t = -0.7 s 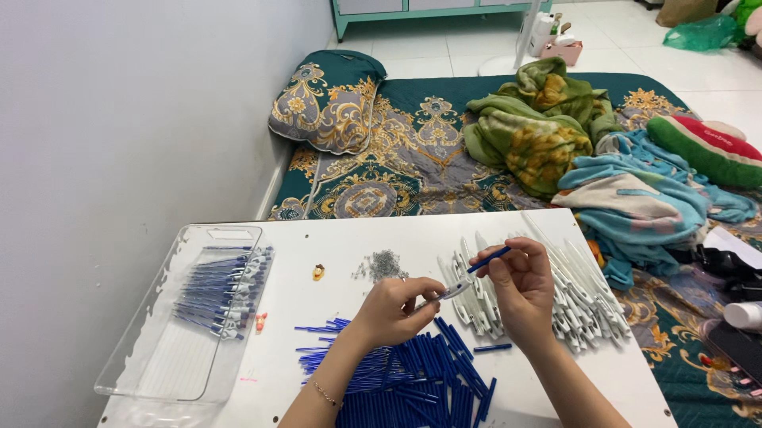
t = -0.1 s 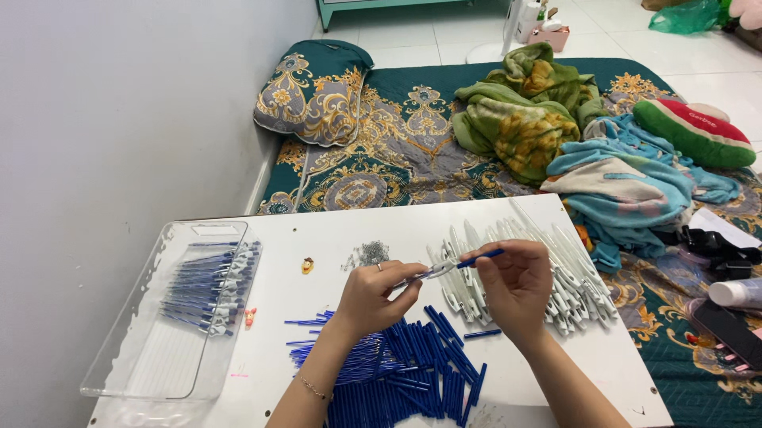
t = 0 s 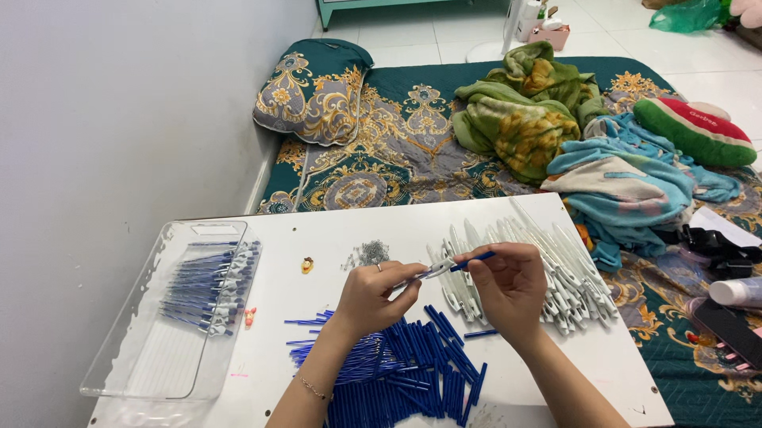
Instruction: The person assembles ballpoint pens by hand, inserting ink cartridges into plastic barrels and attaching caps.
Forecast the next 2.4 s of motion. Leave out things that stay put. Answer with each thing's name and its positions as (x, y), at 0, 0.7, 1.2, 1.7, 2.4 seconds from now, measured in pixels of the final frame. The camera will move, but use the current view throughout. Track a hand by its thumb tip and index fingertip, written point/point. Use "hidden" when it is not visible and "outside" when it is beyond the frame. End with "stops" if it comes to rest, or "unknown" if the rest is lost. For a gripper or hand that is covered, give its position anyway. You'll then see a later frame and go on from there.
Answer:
blue plastic pen tube: (473, 260) (475, 260) (479, 257) (468, 261) (446, 270)
right hand: (471, 262)/(493, 249) (476, 259)/(494, 248) (480, 258)/(503, 248) (469, 261)/(488, 253) (460, 263)/(469, 265)

